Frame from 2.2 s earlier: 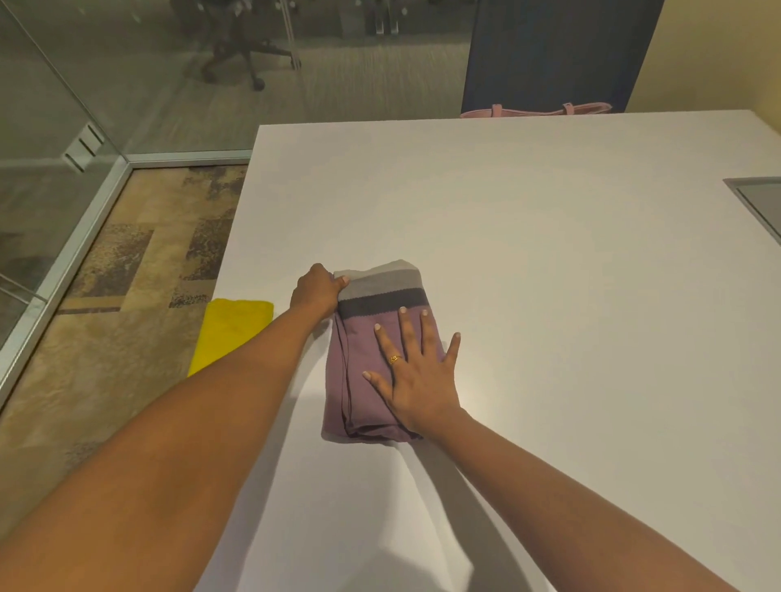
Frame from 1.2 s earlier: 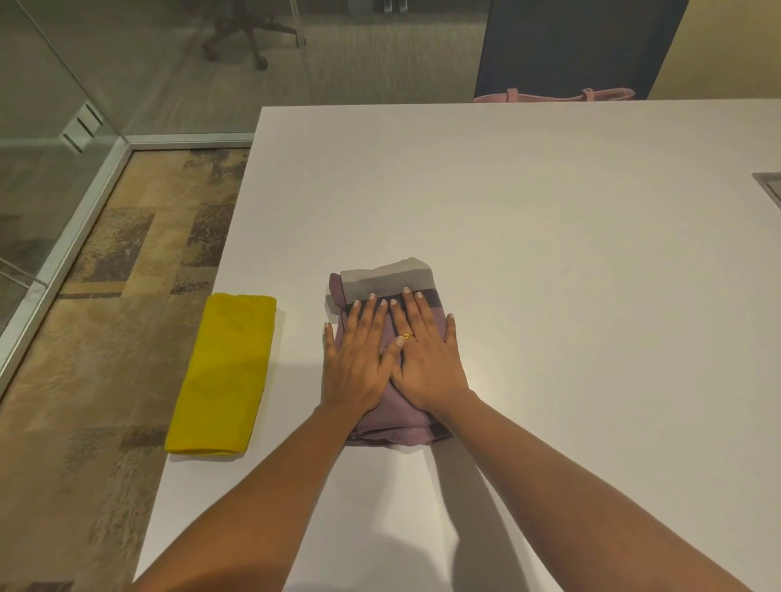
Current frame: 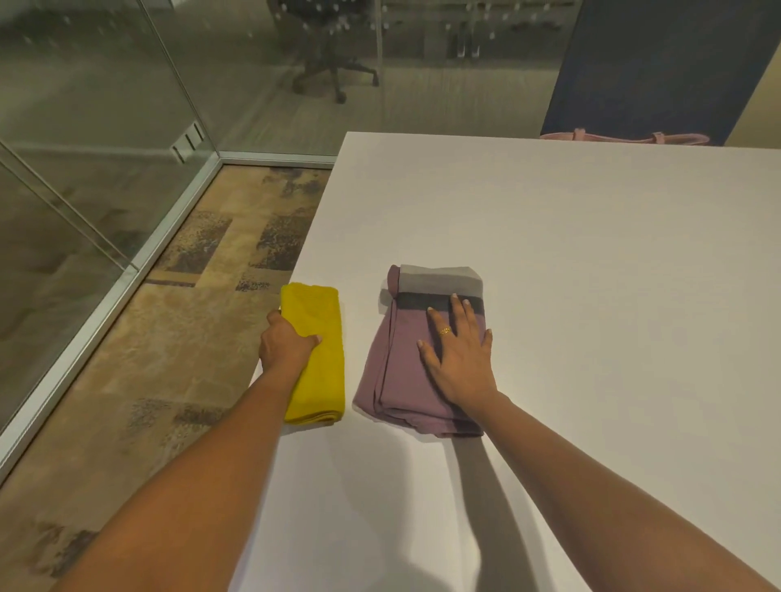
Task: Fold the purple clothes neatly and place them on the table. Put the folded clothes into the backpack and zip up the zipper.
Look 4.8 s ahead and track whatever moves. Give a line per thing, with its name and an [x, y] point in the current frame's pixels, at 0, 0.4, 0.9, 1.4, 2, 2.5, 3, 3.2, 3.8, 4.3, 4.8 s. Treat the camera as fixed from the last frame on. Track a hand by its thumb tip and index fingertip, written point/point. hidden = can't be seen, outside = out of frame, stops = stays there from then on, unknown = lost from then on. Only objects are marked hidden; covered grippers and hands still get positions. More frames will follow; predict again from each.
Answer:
folded purple garment with grey stripes: [421, 354] [421, 354] [421, 354] [406, 405] [334, 392] [332, 393] [352, 366] stops
folded yellow cloth: [314, 354] [391, 291] [453, 330] [392, 311] [305, 306] [305, 309] [337, 352] stops
left hand: [320, 335]/[280, 318] [376, 249]/[353, 240] [445, 318]/[433, 269] [411, 317]/[401, 281] [329, 307]/[321, 277] [343, 316]/[330, 278] [399, 333]/[389, 296] [474, 346]/[465, 309] outside outside unknown
right hand: [421, 334]/[432, 305] [475, 327]/[471, 317] [454, 323]/[458, 298] [408, 321]/[425, 291] [324, 331]/[341, 295] [341, 321]/[347, 297] [401, 348]/[413, 314] [485, 350]/[498, 317] outside unknown

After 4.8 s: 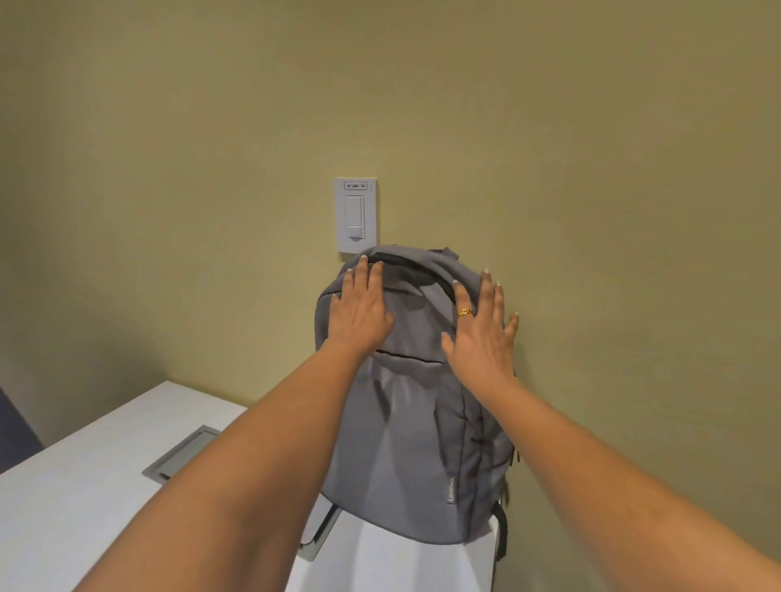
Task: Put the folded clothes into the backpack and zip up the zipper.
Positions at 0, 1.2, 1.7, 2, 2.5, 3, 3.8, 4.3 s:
grey backpack with blue lining: [412, 397] [186, 579] outside hidden hidden hidden hidden hidden
left hand: [387, 306]/[373, 257] [9, 482]/[0, 445] unknown
right hand: [444, 330]/[461, 279] outside outside outside unknown

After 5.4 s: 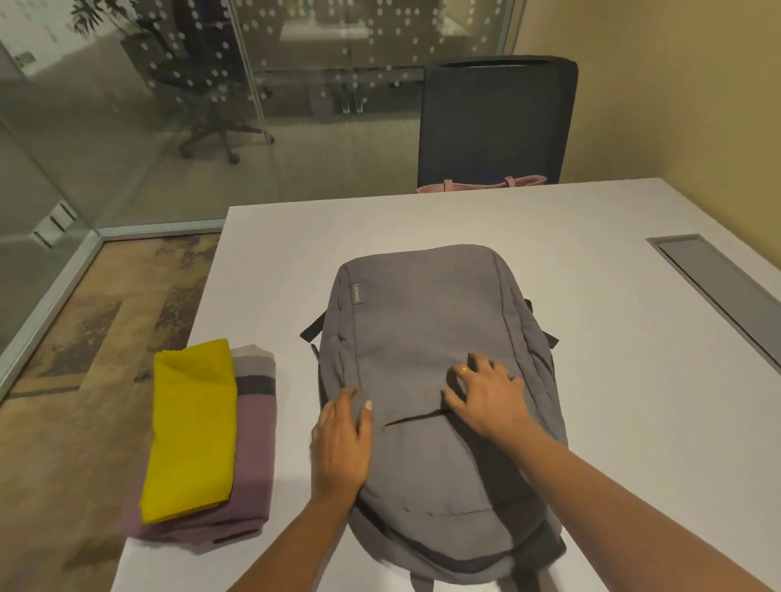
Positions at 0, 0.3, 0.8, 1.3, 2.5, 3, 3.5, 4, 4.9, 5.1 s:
grey backpack with blue lining: [439, 403] [451, 392] [453, 386] [453, 387] [459, 421] [462, 429] [458, 426] [441, 435] [449, 432] [454, 431]
left hand: [366, 401]/[353, 382] [351, 403]/[357, 380] [319, 373]/[325, 347] [318, 368]/[319, 367] [365, 510]/[365, 496] [383, 510]/[402, 473] [377, 496]/[371, 480] [375, 501]/[378, 479] [478, 547]/[465, 530] [550, 524]/[503, 516]
right hand: [445, 386]/[454, 370] [355, 360]/[375, 364] [377, 356]/[381, 364] [378, 354]/[381, 361] [374, 510]/[361, 479] [393, 519]/[389, 503] [448, 542]/[440, 531] [487, 558]/[482, 546] [592, 518]/[601, 516] [600, 518]/[613, 520]

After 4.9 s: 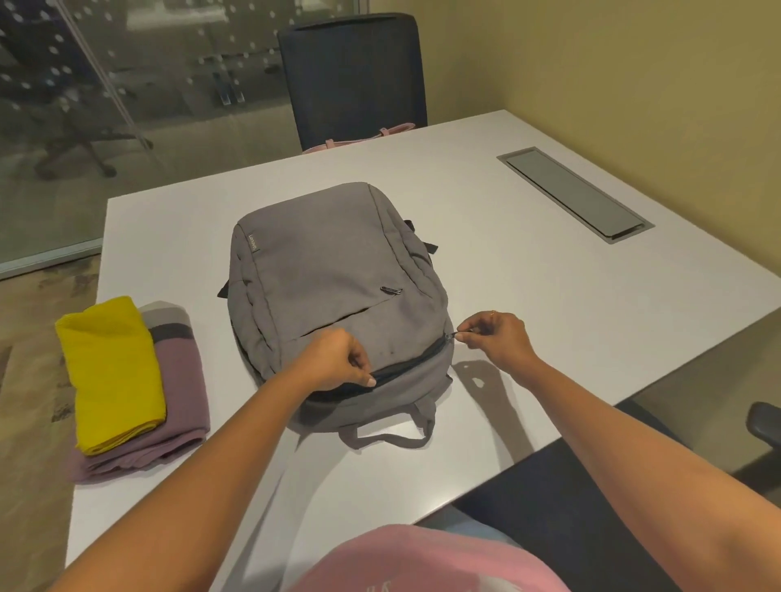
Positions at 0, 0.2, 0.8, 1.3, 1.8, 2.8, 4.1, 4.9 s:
grey backpack with blue lining: [338, 305] [340, 303] [343, 299] [345, 306] [346, 306] [348, 299] [342, 274] [344, 277]
left hand: [377, 380]/[368, 375] [425, 347]/[395, 357] [433, 316]/[418, 309] [380, 268]/[371, 262] [337, 253]/[332, 253] [326, 252]/[324, 253] [295, 237]/[271, 210] [286, 249]/[267, 225]
right hand: [457, 339]/[460, 334] [460, 335]/[466, 331] [465, 309]/[471, 305] [451, 267]/[455, 265] [435, 249]/[439, 246] [360, 244]/[360, 235] [360, 164]/[372, 171] [308, 244]/[306, 214]

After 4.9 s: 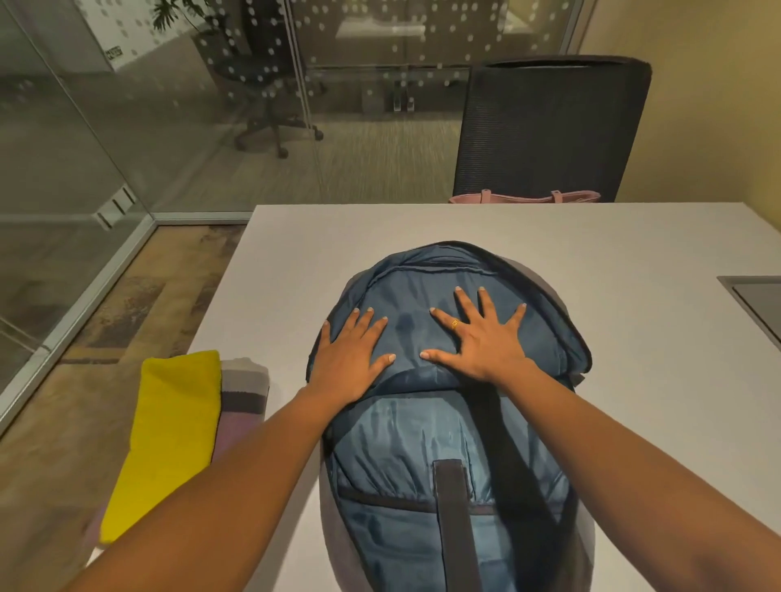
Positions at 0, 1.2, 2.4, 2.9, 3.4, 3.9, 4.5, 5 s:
folded purple garment with grey stripes: [234, 427] [240, 478] [259, 493] [335, 490] [464, 522] [450, 526] [442, 501] [451, 510]
folded yellow cloth: [168, 433] [200, 437] [237, 439] [343, 397] [469, 453] [449, 453] [455, 438] [465, 441]
grey backpack with blue lining: [451, 409] [461, 420] [462, 425] [467, 429] [452, 427] [448, 423] stops
left hand: [394, 349]/[384, 309] [221, 429]/[185, 407] [252, 445]/[218, 412] [346, 412]/[337, 347] [461, 443]/[440, 342] [453, 436]/[426, 333] [445, 433]/[426, 332] [447, 440]/[426, 344]
right hand: [423, 351]/[432, 304] [421, 356]/[432, 313] [424, 357]/[448, 328] [477, 348]/[475, 342] [542, 356]/[537, 353] [465, 422]/[485, 352] [478, 422]/[541, 403] [485, 417]/[509, 378]

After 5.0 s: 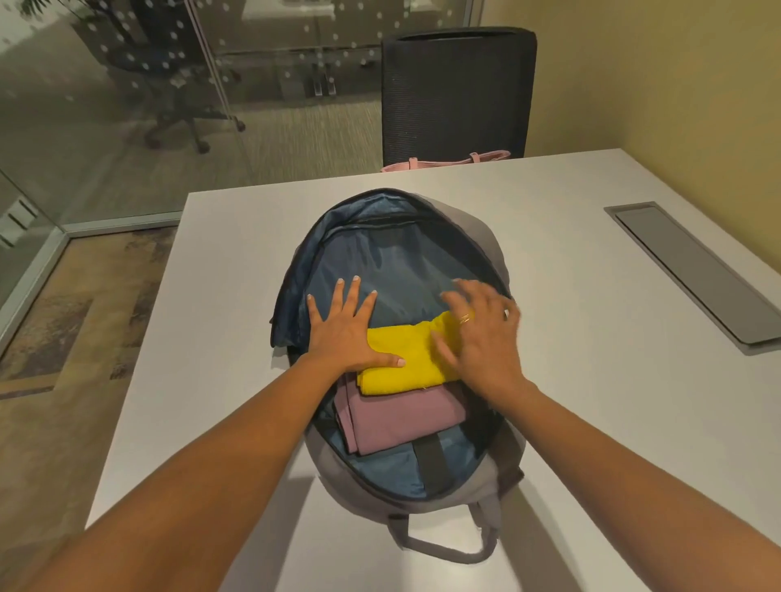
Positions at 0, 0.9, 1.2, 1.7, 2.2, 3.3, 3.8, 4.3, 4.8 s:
folded purple garment with grey stripes: [412, 409] [394, 391] [394, 391] [419, 408] hidden hidden hidden hidden hidden
folded yellow cloth: [417, 355] [435, 341] [435, 341] [426, 353] hidden hidden hidden hidden hidden
grey backpack with blue lining: [400, 348] [403, 347] [406, 357] [406, 368] [405, 368] [400, 353] [407, 353] [391, 357] [396, 356]
left hand: [403, 358]/[374, 285] [363, 304]/[358, 287] [347, 264]/[324, 215] [377, 290]/[380, 275] [424, 467]/[414, 440] [491, 343]/[466, 309] [495, 356]/[462, 316] [485, 355]/[455, 335] [493, 356]/[461, 316]
right hand: [429, 329]/[443, 295] [387, 403]/[397, 348] [386, 408]/[398, 348] [476, 318]/[489, 283] [534, 415]/[528, 406] [558, 381]/[549, 386] [510, 307]/[502, 294] [488, 304]/[484, 304] [524, 319]/[515, 316]

